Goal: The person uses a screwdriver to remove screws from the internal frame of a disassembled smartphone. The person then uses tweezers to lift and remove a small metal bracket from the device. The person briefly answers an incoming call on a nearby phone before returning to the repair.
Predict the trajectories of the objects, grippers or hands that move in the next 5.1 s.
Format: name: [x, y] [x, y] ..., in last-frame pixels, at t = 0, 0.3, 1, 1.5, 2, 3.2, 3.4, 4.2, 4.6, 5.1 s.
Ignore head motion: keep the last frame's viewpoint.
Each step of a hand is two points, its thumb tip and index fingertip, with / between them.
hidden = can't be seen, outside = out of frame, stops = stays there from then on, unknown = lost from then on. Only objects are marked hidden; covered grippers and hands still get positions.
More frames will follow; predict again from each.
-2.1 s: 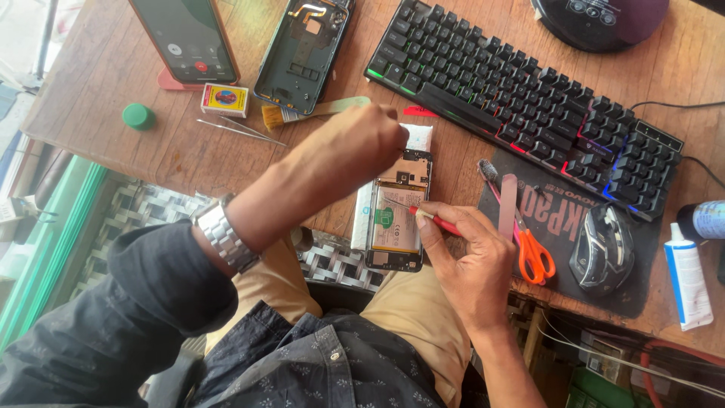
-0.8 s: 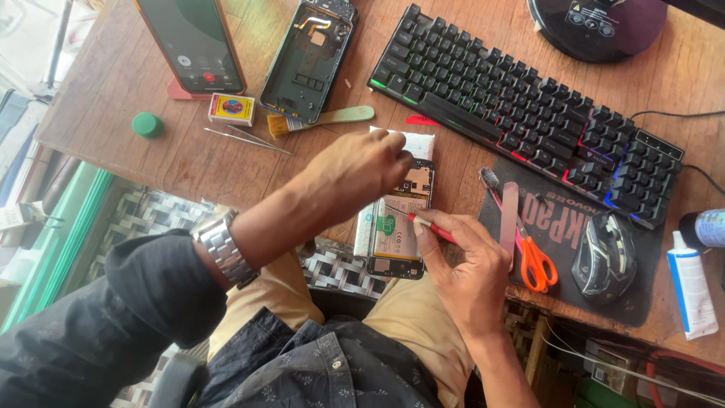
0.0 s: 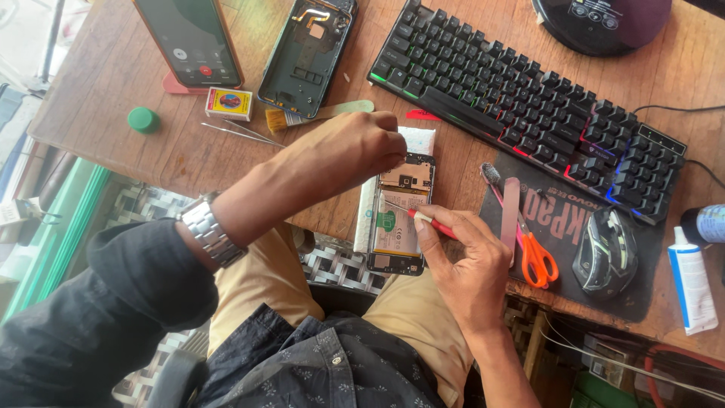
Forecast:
red and white precision screwdriver: [432, 221] [432, 220] [433, 221] [432, 220] [432, 220] [432, 218] [432, 219] [431, 218] [464, 222] [423, 237]
left hand: [401, 163]/[388, 160] [390, 158]/[379, 160] [394, 171]/[391, 162] [391, 154]/[394, 153] [389, 155]/[380, 151] [396, 160]/[392, 154] [395, 161]/[396, 154] [399, 147]/[393, 139] [391, 156]/[396, 144] [395, 158]/[395, 149]
right hand: [421, 222]/[427, 207] [420, 222]/[426, 208] [421, 222]/[427, 208] [422, 222]/[425, 206] [421, 221]/[425, 207] [421, 219]/[427, 204] [421, 221]/[427, 205] [422, 219]/[428, 204] [430, 217]/[453, 211] [370, 243]/[442, 208]

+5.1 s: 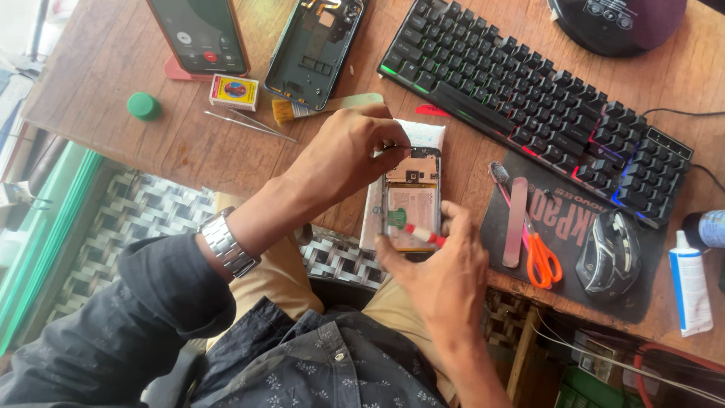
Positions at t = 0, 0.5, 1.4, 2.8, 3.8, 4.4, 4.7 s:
red and white precision screwdriver: [427, 236] [488, 236] [547, 238] [460, 228] [457, 160] [432, 135] [429, 128]
opened smartphone with exposed battery: [411, 205] [449, 198] [492, 187] [416, 200] [408, 203] stops
left hand: [403, 155]/[403, 146] [396, 154]/[402, 141] [408, 168]/[413, 145] [312, 70]/[320, 61] [401, 202]/[394, 180] [406, 206]/[400, 180] [406, 206]/[400, 180]
right hand: [374, 240]/[447, 207] [449, 216]/[457, 206] [491, 208]/[504, 186] [421, 206]/[434, 205] [447, 165]/[478, 152] [423, 132]/[440, 125] [410, 132]/[427, 119]

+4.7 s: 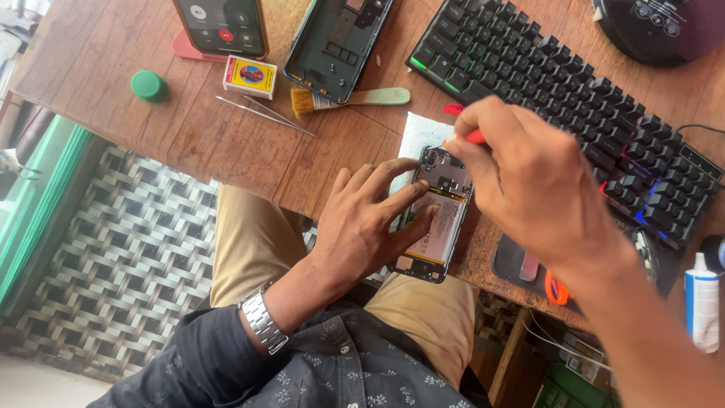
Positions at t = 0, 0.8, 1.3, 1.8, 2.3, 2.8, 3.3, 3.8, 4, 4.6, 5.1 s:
red and white precision screwdriver: [469, 138] [443, 142] [447, 128] [441, 141] [443, 138] [446, 142] [483, 141] [441, 222] [448, 221] [438, 219] [437, 219]
left hand: [430, 214]/[426, 187] [428, 213]/[423, 188] [429, 212]/[423, 189] [429, 212]/[424, 188] [428, 214]/[425, 189] [429, 214]/[423, 191] [424, 192]/[413, 167] [425, 148]/[416, 140] [426, 150]/[417, 141] [421, 150]/[409, 153] [417, 159]/[412, 143]
right hand: [448, 141]/[468, 128] [430, 153]/[433, 132] [446, 134]/[482, 139] [455, 138]/[477, 142] [443, 137]/[469, 135] [446, 136]/[463, 134] [477, 151]/[474, 135] [437, 233]/[436, 201] [421, 226]/[450, 188] [416, 227]/[440, 185] [418, 226]/[440, 186]

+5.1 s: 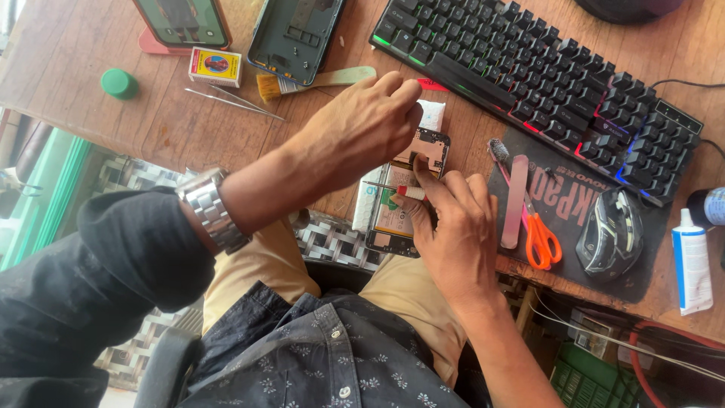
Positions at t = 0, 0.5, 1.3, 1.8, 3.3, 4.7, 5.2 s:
left hand: [391, 136]/[385, 121] [396, 122]/[390, 115] [400, 123]/[393, 110] [387, 123]/[389, 110] [394, 135]/[385, 127] [400, 122]/[396, 107] [395, 114]/[391, 101]

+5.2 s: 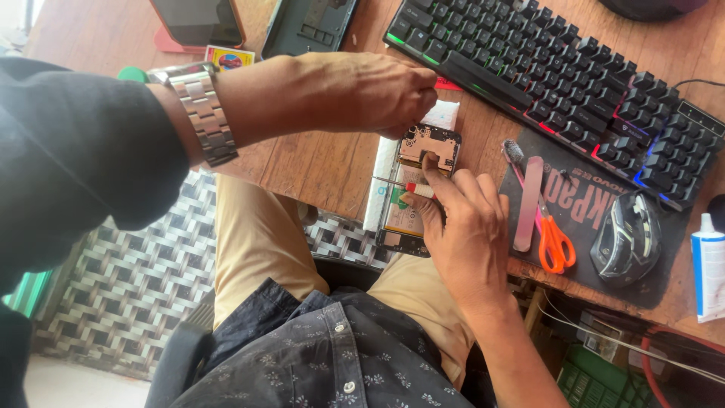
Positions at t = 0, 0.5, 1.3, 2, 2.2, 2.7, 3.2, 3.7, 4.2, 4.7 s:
red and white precision screwdriver: [421, 189] [421, 188] [421, 188] [421, 187] [421, 187] [432, 191] [467, 155] [434, 128] [418, 126] [410, 129]
left hand: [406, 114]/[402, 100] [399, 129]/[397, 109] [339, 73]/[335, 53] [315, 75]/[310, 56] [312, 76]/[311, 49] [361, 144]/[363, 123] [409, 195]/[405, 152] [411, 198]/[410, 152] [413, 198]/[410, 152] [417, 201]/[409, 156]
right hand: [404, 200]/[425, 165] [401, 200]/[422, 162] [403, 198]/[424, 160] [402, 198]/[422, 159] [403, 199]/[424, 160] [410, 203]/[428, 158] [460, 160]/[473, 147] [447, 130]/[436, 116] [443, 131]/[421, 121] [433, 125]/[406, 115]

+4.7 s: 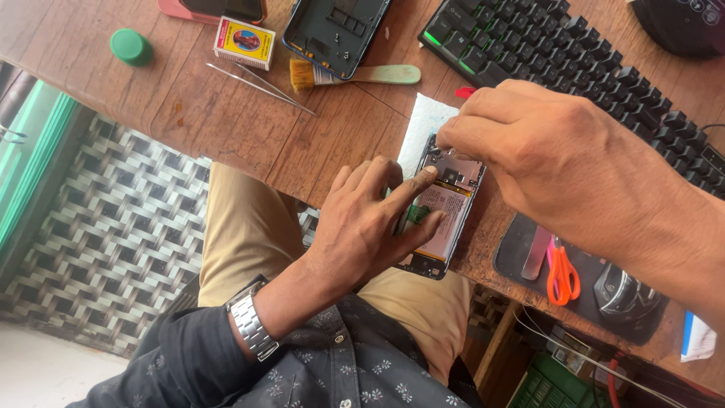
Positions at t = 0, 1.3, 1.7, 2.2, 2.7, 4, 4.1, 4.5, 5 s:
red and white precision screwdriver: [451, 148] [455, 149] [451, 135] [455, 140] [445, 144] [447, 146] [459, 145] [447, 144] [479, 141]
right hand: [477, 148]/[449, 133] [452, 162]/[459, 145] [437, 149]/[433, 147] [468, 139]/[498, 141] [467, 149]/[499, 149] [457, 150]/[461, 134] [445, 161]/[435, 96] [455, 147]/[475, 139] [475, 154]/[471, 129]

